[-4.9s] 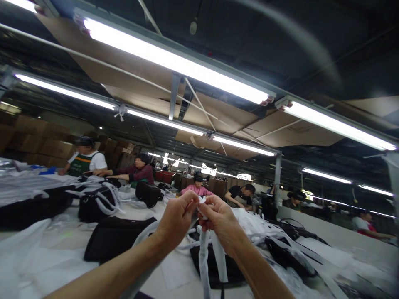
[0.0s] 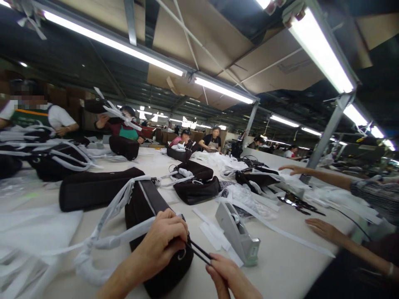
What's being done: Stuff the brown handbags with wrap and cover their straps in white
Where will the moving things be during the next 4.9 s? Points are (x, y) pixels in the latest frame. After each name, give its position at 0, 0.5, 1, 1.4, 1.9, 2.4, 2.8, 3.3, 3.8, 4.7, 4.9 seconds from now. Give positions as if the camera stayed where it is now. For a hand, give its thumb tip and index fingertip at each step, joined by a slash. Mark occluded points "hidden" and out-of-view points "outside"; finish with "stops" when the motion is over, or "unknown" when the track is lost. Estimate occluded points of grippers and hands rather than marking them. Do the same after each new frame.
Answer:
dark brown handbag with white-wrapped strap: (156, 237) (155, 236) (159, 231) (158, 225) (157, 226) (154, 226) (154, 227) (153, 227) (154, 227) (151, 227) (150, 228)
small white wrapping sheet: hidden hidden hidden hidden (211, 234) (210, 241) (217, 241) (213, 237) (214, 237) (210, 240) (208, 241)
left hand: (181, 242)/(183, 247) (182, 248)/(187, 253) (180, 245)/(183, 254) (179, 239)/(180, 247) (177, 236)/(179, 245) (176, 237)/(178, 243) (176, 238)/(178, 245) (174, 238)/(178, 243) (176, 236)/(177, 243) (176, 241)/(173, 247) (175, 242)/(174, 247)

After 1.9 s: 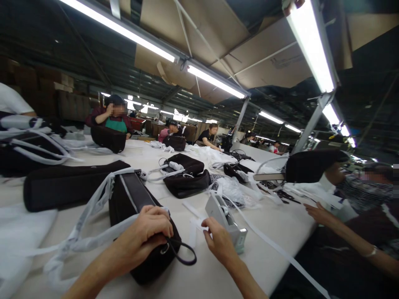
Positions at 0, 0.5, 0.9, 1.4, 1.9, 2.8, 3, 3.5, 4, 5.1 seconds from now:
dark brown handbag with white-wrapped strap: (142, 226) (139, 227) (139, 227) (138, 227) (139, 227) (135, 227) (134, 229) (132, 229) (125, 228) (133, 219)
small white wrapping sheet: (201, 228) (199, 235) (206, 234) (203, 231) (204, 233) (200, 237) (198, 239) (189, 243) (172, 227) (189, 224)
left hand: (164, 236)/(167, 245) (163, 236)/(166, 243) (164, 237)/(166, 246) (162, 238)/(165, 244) (163, 235)/(165, 243) (163, 241)/(160, 247) (163, 241)/(161, 248) (163, 242)/(161, 250) (146, 247)/(165, 234) (169, 219)/(174, 222)
right hand: (208, 231)/(199, 228) (198, 261)/(193, 265) (205, 256)/(193, 253) (206, 242)/(204, 247) (208, 245)/(210, 256) (213, 248)/(202, 243) (204, 253)/(194, 242) (190, 254)/(180, 249) (167, 248)/(163, 198) (174, 223)/(182, 212)

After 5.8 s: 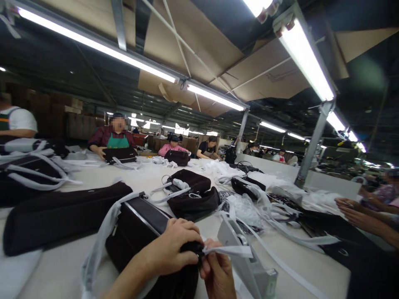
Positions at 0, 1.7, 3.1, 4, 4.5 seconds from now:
dark brown handbag with white-wrapped strap: (152, 248) (143, 243) (136, 250) (133, 249) (128, 247)
small white wrapping sheet: (226, 250) (214, 240) (199, 240) (205, 240) (209, 240)
left hand: (194, 260)/(206, 251) (191, 251)/(197, 253) (187, 256)/(196, 248) (187, 254)/(191, 254) (189, 244)/(194, 248)

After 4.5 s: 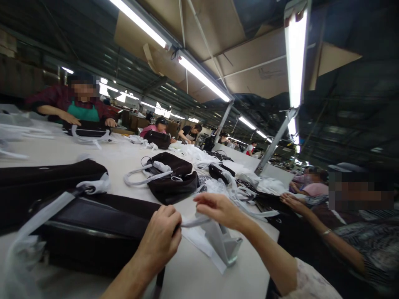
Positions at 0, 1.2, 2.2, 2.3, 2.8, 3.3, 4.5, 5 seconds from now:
right hand: (200, 210)/(198, 210) (235, 270)/(243, 280) (181, 225)/(182, 223) (180, 226)/(181, 222) (183, 225)/(183, 224) (183, 227)/(182, 223) (183, 232)/(181, 228) (183, 230)/(180, 223)

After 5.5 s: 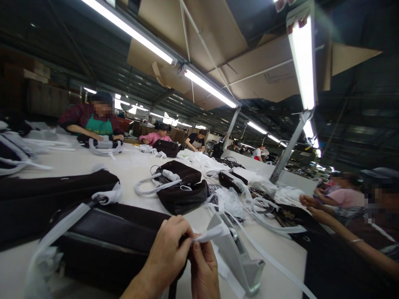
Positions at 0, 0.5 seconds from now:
left hand: (187, 239)/(192, 245) (191, 240)/(192, 256)
right hand: (195, 242)/(190, 237) (198, 237)/(197, 242)

